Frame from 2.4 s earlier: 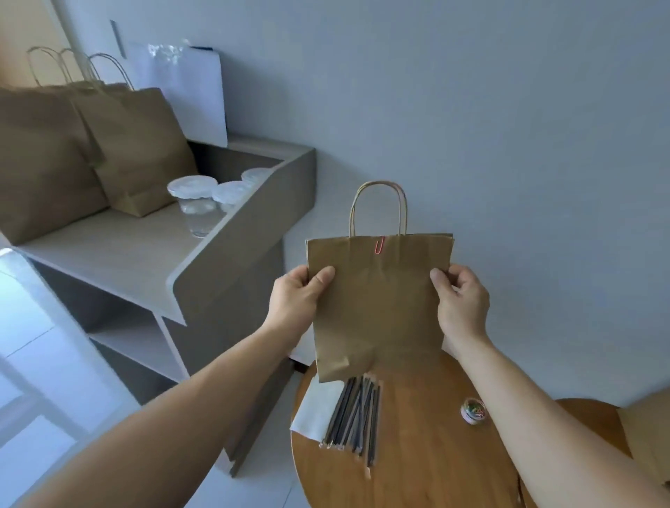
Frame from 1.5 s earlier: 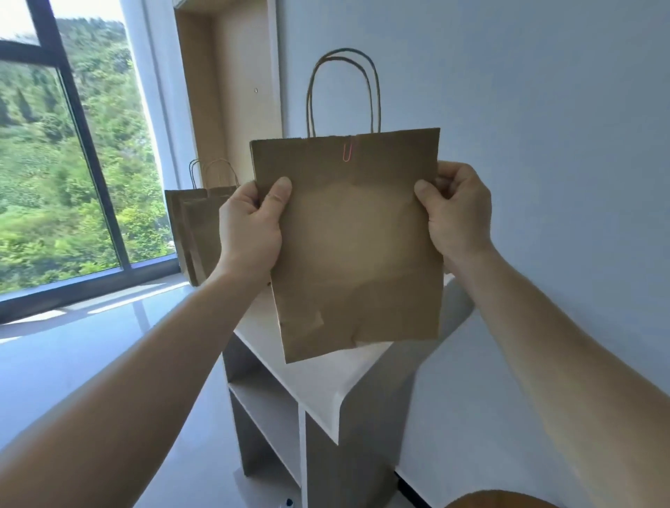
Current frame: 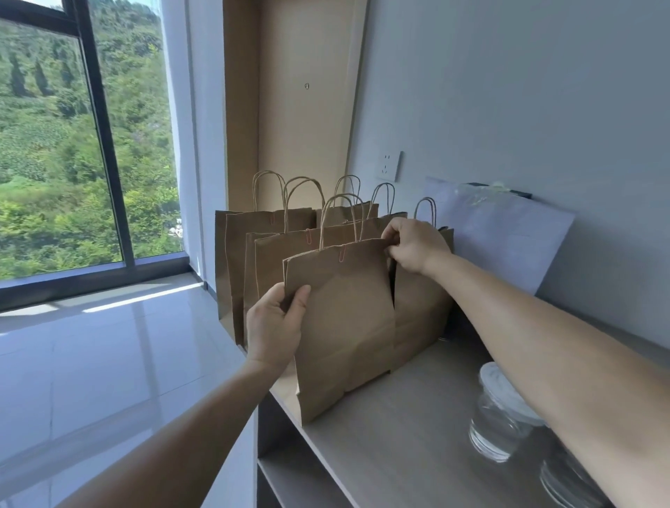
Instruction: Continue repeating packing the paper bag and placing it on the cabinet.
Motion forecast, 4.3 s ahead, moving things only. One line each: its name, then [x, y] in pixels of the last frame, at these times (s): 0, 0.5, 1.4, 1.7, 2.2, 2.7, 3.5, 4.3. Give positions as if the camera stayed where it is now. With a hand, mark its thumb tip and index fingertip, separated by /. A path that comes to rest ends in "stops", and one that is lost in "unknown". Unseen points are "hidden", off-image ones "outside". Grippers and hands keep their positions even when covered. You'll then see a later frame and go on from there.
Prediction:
left hand: [302, 286]/[298, 303] [346, 295]/[348, 246] outside unknown
right hand: [389, 251]/[383, 243] [387, 263]/[396, 238] outside unknown

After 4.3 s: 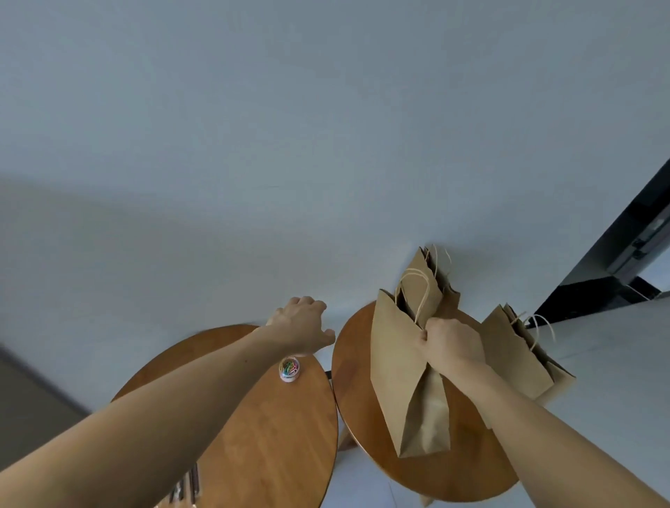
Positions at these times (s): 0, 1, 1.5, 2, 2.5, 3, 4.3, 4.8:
brown paper bag with handles: [408, 372] [215, 404] [228, 386] [236, 383] [240, 394] [223, 386] stops
left hand: [333, 327]/[322, 302] [202, 414]/[187, 402] [242, 395]/[216, 398] [202, 395]/[198, 411] [219, 411]/[204, 406] [210, 350]/[197, 335] [29, 318]/[16, 304] outside
right hand: [424, 332]/[432, 343] [228, 410]/[250, 421] [234, 379]/[247, 384] [264, 373]/[272, 385] [257, 393]/[268, 404] [253, 351]/[258, 335] [73, 317]/[96, 298] outside

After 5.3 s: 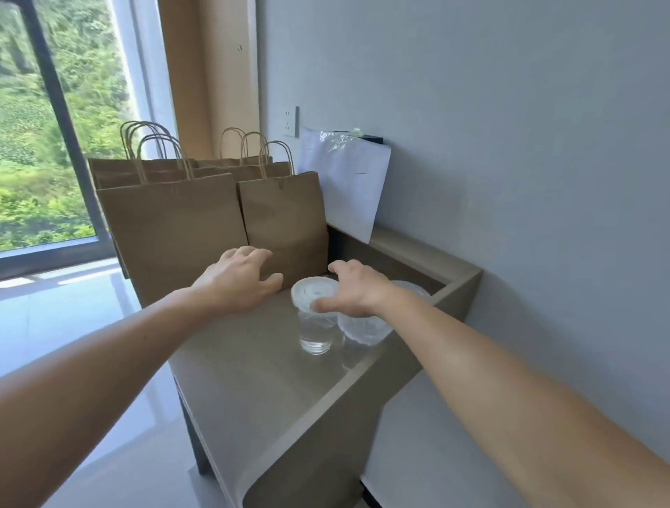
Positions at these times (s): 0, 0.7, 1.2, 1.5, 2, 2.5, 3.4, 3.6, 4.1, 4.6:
clear lidded plastic cup: [316, 313] [352, 236] outside outside outside outside outside outside outside outside
left hand: [279, 271]/[269, 249] [303, 249]/[290, 225] [547, 309]/[529, 268] outside outside outside outside outside outside outside
right hand: [312, 305]/[331, 267] [335, 235]/[366, 189] [662, 352]/outside outside outside outside outside outside outside outside

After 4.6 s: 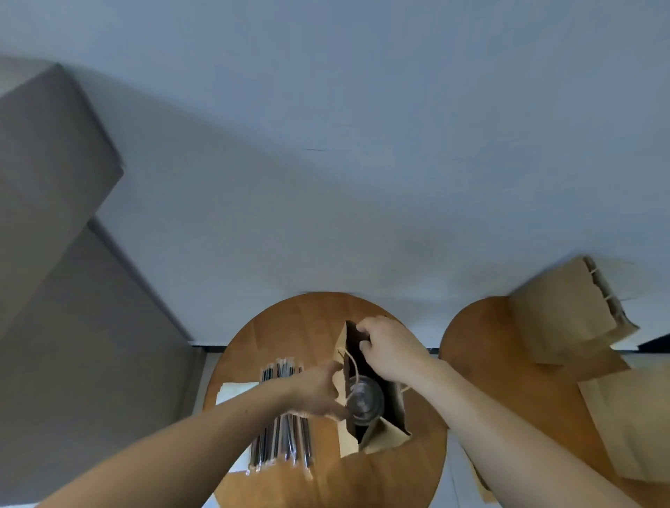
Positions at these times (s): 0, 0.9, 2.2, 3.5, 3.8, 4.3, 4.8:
white paper napkin: [234, 398] [234, 398] [235, 414] [316, 302] [355, 294] [356, 275] [359, 347]
wrapped black straw: hidden hidden [285, 407] [312, 307] [354, 297] [357, 276] [364, 347]
left hand: [346, 418]/[343, 365] [208, 418]/[209, 405] [230, 405]/[232, 407] [314, 300]/[314, 299] [349, 290]/[351, 282] [365, 402]/[340, 394] [348, 397]/[355, 413]
right hand: [361, 337]/[355, 324] [245, 415]/[260, 421] [281, 405]/[290, 408] [306, 317]/[319, 302] [348, 304]/[353, 303] [363, 284]/[364, 283] [371, 358]/[371, 355]

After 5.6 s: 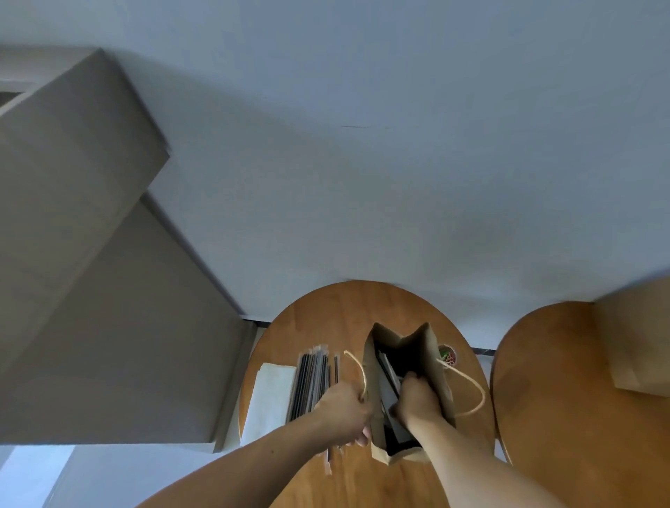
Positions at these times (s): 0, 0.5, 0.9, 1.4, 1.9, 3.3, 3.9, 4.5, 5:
brown paper bag with handles: [406, 393] [406, 395] [404, 396] [397, 395] [402, 420] [414, 409] [413, 412] [406, 412] [411, 420]
white paper napkin: [390, 396] [395, 400] [406, 398] hidden hidden hidden hidden hidden hidden
wrapped black straw: [393, 382] [395, 391] [404, 400] hidden hidden hidden hidden hidden hidden
green paper clip: hidden hidden hidden hidden hidden hidden [446, 348] [441, 375] [423, 381]
left hand: [364, 406]/[366, 420] [371, 396]/[371, 407] [389, 400]/[384, 383] [415, 433]/[407, 403] [385, 398]/[392, 413] [407, 373]/[399, 380] [406, 376]/[402, 382] [409, 370]/[394, 378] [412, 384]/[399, 391]
right hand: [395, 401]/[402, 389] [399, 377]/[400, 372] [441, 342]/[439, 358] [406, 405]/[387, 402] [434, 392]/[428, 365] [456, 361]/[447, 363] [449, 346]/[449, 348] [444, 387]/[436, 371] [425, 380]/[419, 375]

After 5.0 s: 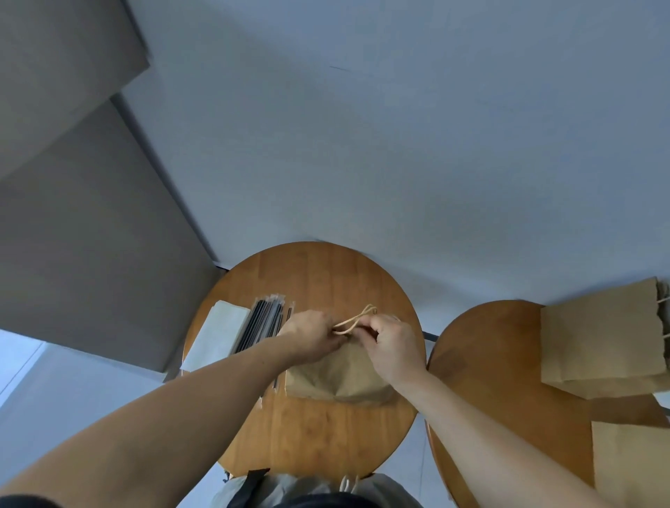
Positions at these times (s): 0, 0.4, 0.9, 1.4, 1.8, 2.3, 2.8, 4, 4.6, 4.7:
brown paper bag with handles: [340, 369] [341, 370] [341, 366] [344, 367] [344, 368] [345, 367] [341, 364] hidden outside outside
green paper clip: [354, 330] [351, 329] [351, 330] [352, 336] [352, 341] [350, 344] [344, 326] hidden hidden hidden
left hand: [346, 334]/[333, 339] [347, 333]/[344, 334] [347, 329]/[345, 333] [344, 333]/[337, 339] [346, 334]/[341, 339] [308, 360]/[311, 318] [293, 338]/[293, 341] unknown
right hand: [356, 329]/[352, 324] [357, 325]/[350, 319] [354, 324]/[351, 322] [356, 336]/[349, 336] [350, 340]/[348, 341] [379, 370]/[380, 343] [385, 339]/[391, 342] unknown

